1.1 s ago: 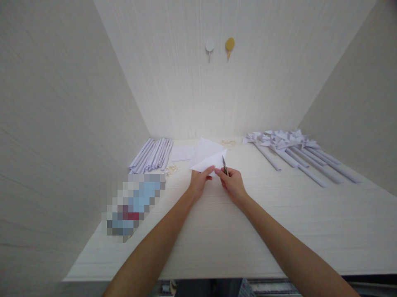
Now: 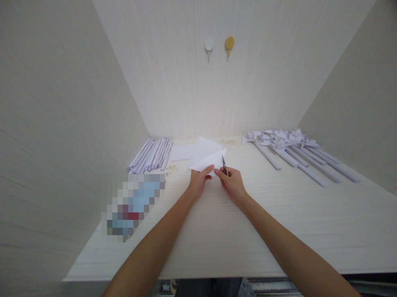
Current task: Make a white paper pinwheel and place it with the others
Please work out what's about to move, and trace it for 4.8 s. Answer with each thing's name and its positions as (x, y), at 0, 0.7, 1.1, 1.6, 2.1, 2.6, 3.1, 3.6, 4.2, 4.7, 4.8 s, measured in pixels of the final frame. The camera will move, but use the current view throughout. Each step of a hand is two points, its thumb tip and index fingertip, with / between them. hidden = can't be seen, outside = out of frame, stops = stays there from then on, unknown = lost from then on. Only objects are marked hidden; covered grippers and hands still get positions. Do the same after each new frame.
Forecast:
white paper square: (207, 156) (207, 156) (198, 154) (192, 155) (192, 155) (193, 156) (193, 156) (193, 157) (193, 156) (194, 158) (195, 162)
small thread snips: (225, 166) (226, 166) (221, 168) (212, 179) (212, 179) (212, 178) (212, 179) (212, 178) (211, 176) stops
left hand: (214, 166)/(210, 157) (215, 166)/(210, 159) (208, 163)/(205, 161) (203, 161)/(200, 161) (203, 161)/(200, 162) (204, 162)/(201, 162) stops
right hand: (214, 170)/(220, 176) (214, 171)/(220, 175) (217, 166)/(214, 170) (208, 173)/(208, 181) unknown

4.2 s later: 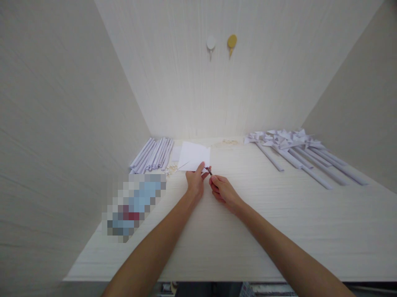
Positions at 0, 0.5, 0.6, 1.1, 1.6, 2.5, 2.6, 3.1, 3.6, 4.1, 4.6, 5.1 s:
white paper square: (194, 157) (195, 158) (196, 162) (200, 156) (207, 157) (205, 161) (203, 159) (197, 158) (199, 158) (201, 158) stops
small thread snips: (212, 177) (213, 176) (214, 175) (222, 171) (224, 169) (232, 166) (223, 169) stops
left hand: (205, 162)/(202, 163) (207, 162)/(204, 163) (207, 162)/(205, 163) (211, 163)/(206, 162) (206, 162)/(203, 161) (213, 166)/(210, 165) (211, 165)/(208, 165) (209, 163)/(205, 164) (211, 163)/(206, 164) (213, 165)/(209, 167) stops
right hand: (210, 176)/(212, 183) (209, 176)/(210, 182) (207, 178)/(210, 182) (209, 175)/(215, 175) (213, 173)/(218, 176) (220, 167)/(224, 172) (214, 170)/(219, 177) (213, 172)/(215, 179) (213, 173)/(213, 175) (212, 173)/(215, 176) stops

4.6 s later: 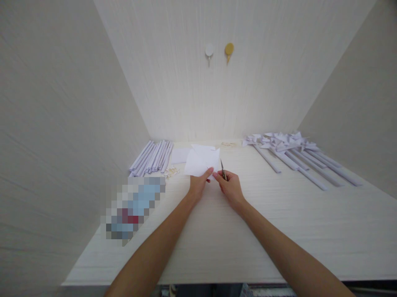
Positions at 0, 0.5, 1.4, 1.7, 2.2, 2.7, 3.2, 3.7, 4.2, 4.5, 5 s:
white paper square: (202, 161) (202, 161) (202, 161) (201, 161) (197, 161) (189, 161) (190, 161) (190, 161) (189, 161) (193, 161) (205, 161)
small thread snips: (223, 171) (223, 171) (222, 172) (222, 170) (221, 170) (213, 179) (213, 179) (213, 179) (212, 178) (218, 173) (223, 171)
left hand: (213, 168)/(210, 167) (213, 168)/(210, 167) (214, 168)/(210, 168) (212, 167)/(208, 167) (210, 166)/(207, 168) (203, 164)/(202, 164) (204, 164)/(202, 166) (204, 164)/(202, 165) (203, 164)/(202, 165) (207, 165)/(206, 165) (203, 163)/(200, 162)

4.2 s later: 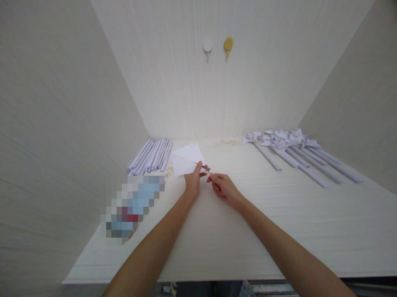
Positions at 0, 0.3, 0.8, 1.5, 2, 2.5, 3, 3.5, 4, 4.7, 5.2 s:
white paper square: (189, 159) (192, 159) (204, 159) (205, 160) (199, 159) (198, 159) (200, 159) (200, 159) (201, 159) (201, 158) (196, 158)
small thread snips: (212, 177) (218, 171) (223, 169) (231, 165) (219, 169) stops
left hand: (203, 162)/(202, 163) (206, 163)/(205, 164) (202, 161)/(200, 160) (214, 167)/(210, 161) (209, 165)/(207, 167) (209, 165)/(206, 165) (212, 166)/(208, 166) (212, 166)/(208, 166) (212, 167)/(208, 166) (213, 168)/(209, 165) (208, 165)/(204, 162)
right hand: (209, 173)/(209, 182) (211, 170)/(213, 176) (213, 173)/(219, 175) (220, 166)/(225, 171) (211, 173)/(215, 178) (210, 174)/(213, 177) (212, 171)/(215, 176) (211, 171)/(216, 176) (210, 173)/(216, 176) (210, 175)/(216, 177) (214, 169)/(213, 175)

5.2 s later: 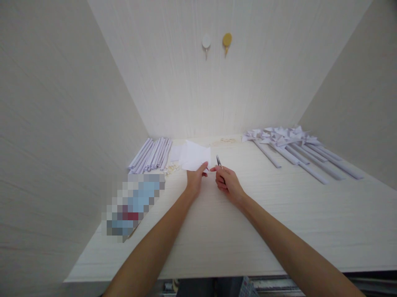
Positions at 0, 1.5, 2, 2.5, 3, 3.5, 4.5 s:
white paper square: (195, 156) (189, 158) (189, 158) (189, 159) (223, 182) (230, 186) (223, 184)
small thread snips: (220, 165) (211, 174) (210, 175) (214, 170) (237, 155) (216, 142) (208, 144)
left hand: (208, 163)/(203, 161) (204, 160)/(201, 160) (203, 160)/(200, 160) (204, 161)/(201, 160) (223, 196)/(227, 194) (220, 202)/(229, 201) (214, 195)/(230, 197)
right hand: (214, 167)/(213, 173) (208, 172)/(210, 181) (207, 173)/(208, 181) (214, 169)/(207, 173) (234, 159)/(235, 162) (215, 144)/(214, 145) (207, 145)/(207, 146)

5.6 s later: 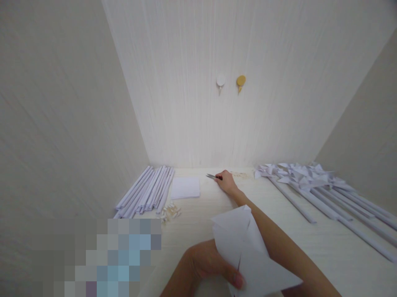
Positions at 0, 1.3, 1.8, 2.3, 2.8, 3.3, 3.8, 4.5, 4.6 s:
white paper square: (246, 254) (216, 213) (213, 212) (215, 209) (215, 214) (217, 208) (218, 210) (229, 206) (229, 208)
left hand: (240, 289)/(260, 269) (232, 223)/(230, 237) (227, 218)/(224, 227) (229, 221)/(224, 223) (228, 222)/(223, 218) (217, 212)/(212, 203) (221, 214)/(214, 205) (222, 216)/(219, 214) (229, 222)/(225, 217)
right hand: (213, 179)/(215, 183) (232, 222)/(228, 239) (225, 234)/(229, 237) (223, 229)/(230, 237) (223, 232)/(232, 238) (225, 233)/(234, 238) (223, 231)/(223, 232) (240, 217)/(244, 220) (245, 215)/(249, 215)

